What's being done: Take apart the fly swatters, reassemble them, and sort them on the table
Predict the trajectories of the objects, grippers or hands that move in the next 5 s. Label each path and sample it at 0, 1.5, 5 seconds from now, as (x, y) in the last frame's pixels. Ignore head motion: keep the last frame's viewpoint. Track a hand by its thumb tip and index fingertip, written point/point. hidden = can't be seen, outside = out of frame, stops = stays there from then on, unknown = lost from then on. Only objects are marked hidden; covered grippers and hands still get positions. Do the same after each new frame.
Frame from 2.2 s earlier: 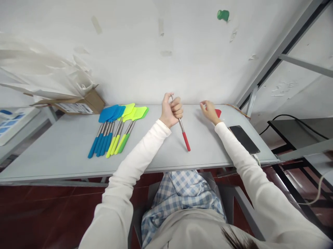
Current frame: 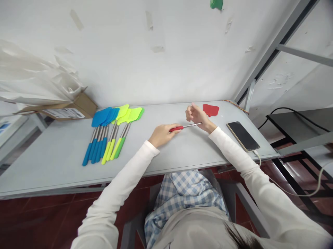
red handle grip: (176, 129) (177, 138) (223, 125)
metal rod: (192, 125) hidden (172, 123)
green swatter head: (142, 113) (142, 113) (145, 119)
green handle grip: (120, 148) (120, 148) (155, 132)
metal rod: (127, 130) (127, 130) (150, 126)
left hand: (180, 130)/(182, 129) (179, 140)/(182, 135) unknown

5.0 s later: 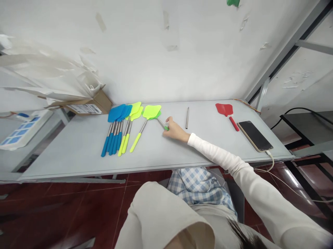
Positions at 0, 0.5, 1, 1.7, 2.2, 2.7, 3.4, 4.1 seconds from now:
green swatter head: (157, 115) (165, 115) (176, 93) (197, 90) (205, 93) (200, 96) (205, 99) (214, 108)
green handle grip: (166, 128) (192, 135) (205, 132) (201, 126) (183, 139) (186, 140) (190, 146) (188, 130)
metal rod: (161, 122) (177, 123) (190, 112) (199, 107) (196, 111) (193, 114) (194, 124) (182, 112)
right hand: (165, 132)/(164, 124) (180, 130)/(179, 129) (194, 119)/(193, 121) (197, 113)/(200, 116) (189, 124)/(191, 122) unknown

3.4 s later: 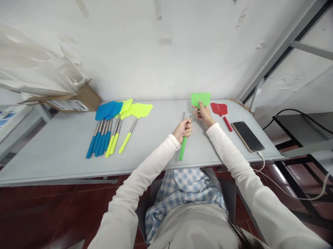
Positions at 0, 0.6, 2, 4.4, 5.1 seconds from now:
green swatter head: (201, 99) (210, 108) stops
green handle grip: (183, 148) (183, 131) (221, 120) (217, 122) (217, 122)
metal rod: (188, 125) (176, 112) (176, 124) (182, 121) (182, 121)
yellow swatter head: (142, 110) (142, 110) (142, 110) (142, 110) (149, 114)
yellow handle grip: (125, 143) (125, 143) (125, 143) (125, 143) (162, 143)
metal rod: (133, 125) (133, 125) (133, 125) (133, 125) (155, 127)
left hand: (191, 119)/(190, 123) (174, 108)/(175, 111) (180, 118)/(176, 111) unknown
right hand: (201, 98)/(197, 107) (214, 105)/(219, 109) (222, 122)/(224, 120) (124, 143)/(130, 138) (155, 138)/(156, 128)

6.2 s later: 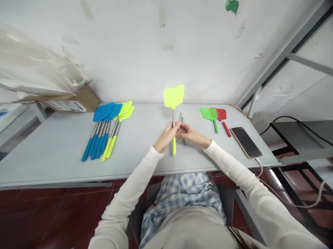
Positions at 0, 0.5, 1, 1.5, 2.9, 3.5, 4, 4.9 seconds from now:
metal rod: (181, 118) (181, 118) (181, 118) (181, 118) (181, 118) (181, 118) (181, 118) (184, 127)
yellow swatter head: (174, 96) (193, 98) (193, 101) (192, 102) hidden (205, 112) stops
yellow handle grip: (174, 144) (183, 145) (183, 142) (182, 143) (180, 146) (188, 123) (196, 140) (220, 127)
metal rod: (174, 118) (188, 121) (188, 122) (188, 123) (175, 120) (173, 114) (155, 113) (180, 117)
left hand: (178, 120)/(178, 123) (194, 125)/(192, 124) (192, 112)/(192, 117) (191, 114)/(189, 120) (173, 105)/(170, 115) (163, 105)/(168, 109) (148, 98)/(147, 103) (188, 128)/(185, 116)
right hand: (174, 136)/(171, 127) (190, 105)/(185, 109) (189, 104)/(183, 109) (190, 100)/(186, 104) unknown

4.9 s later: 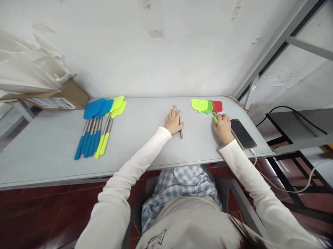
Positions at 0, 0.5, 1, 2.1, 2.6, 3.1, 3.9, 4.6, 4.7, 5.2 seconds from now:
metal rod: (181, 129) (181, 129) (177, 120) (170, 131) (170, 125) (168, 126) (150, 121) stops
metal rod: (177, 123) (178, 125) (175, 124) (167, 133) (167, 128) (165, 127) (142, 122) stops
metal rod: (175, 111) (176, 124) (171, 125) (163, 134) (164, 129) (161, 129) (127, 122) stops
yellow swatter head: (118, 102) (118, 102) (118, 102) (118, 102) (118, 102) (118, 102) (118, 102) (127, 101) (145, 96) (201, 93)
yellow handle grip: (99, 147) (99, 147) (99, 147) (99, 147) (99, 147) (99, 147) (99, 147) (135, 148) (142, 148) (176, 149)
metal rod: (107, 125) (107, 125) (107, 125) (107, 125) (107, 125) (107, 125) (107, 125) (116, 118) (129, 117) (188, 121)
left hand: (183, 122)/(180, 110) (181, 112)/(180, 106) (174, 112)/(175, 109) (175, 119)/(173, 110) (170, 117)/(169, 110) (167, 113)/(166, 108) (145, 122)/(146, 119) (118, 123)/(116, 120) (130, 122)/(129, 119) (193, 113)/(192, 114)
right hand: (216, 123)/(215, 116) (213, 122)/(214, 116) (178, 134)/(177, 124) (194, 122)/(191, 121) (194, 122)/(190, 123) (189, 126)/(184, 126) (163, 124)/(158, 122) (173, 127)/(167, 127) (171, 127)/(166, 125) (193, 92)/(186, 98)

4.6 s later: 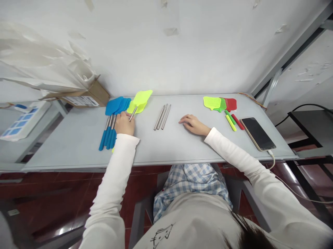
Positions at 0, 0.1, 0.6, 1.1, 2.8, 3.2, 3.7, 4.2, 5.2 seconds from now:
metal rod: (166, 117) (166, 117) (166, 117) (166, 117) (166, 117) (166, 117) (166, 117) (152, 109) (153, 121)
metal rod: (162, 117) (162, 117) (162, 117) (162, 117) (162, 117) (162, 117) (162, 117) (149, 108) (151, 122)
metal rod: (159, 118) (159, 118) (159, 118) (159, 118) (159, 118) (159, 118) (159, 118) (155, 120) (148, 125)
yellow swatter head: (143, 98) (159, 93) (215, 90) (205, 87) (217, 104) stops
yellow handle grip: (152, 142) (157, 143) (190, 145) (188, 139) (199, 129) (223, 114) (227, 117) (227, 119) (229, 122)
metal rod: (133, 114) (144, 113) (201, 118) (195, 116) (166, 106) (166, 127) (164, 129) (154, 110) (156, 124)
left hand: (134, 119)/(133, 117) (145, 118)/(144, 115) (206, 111)/(205, 112) (201, 99)/(200, 105) (159, 84)/(155, 92) (176, 105)/(172, 101) (163, 111)/(162, 100) (154, 118)/(148, 113) (158, 108)/(156, 104)
right hand: (184, 125)/(179, 124) (183, 125)/(178, 122) (207, 89)/(198, 95) (205, 81)/(197, 89) (196, 124)/(200, 134) (223, 119)/(223, 113) (224, 118)/(224, 114) (222, 118)/(220, 117) (171, 140)/(174, 134)

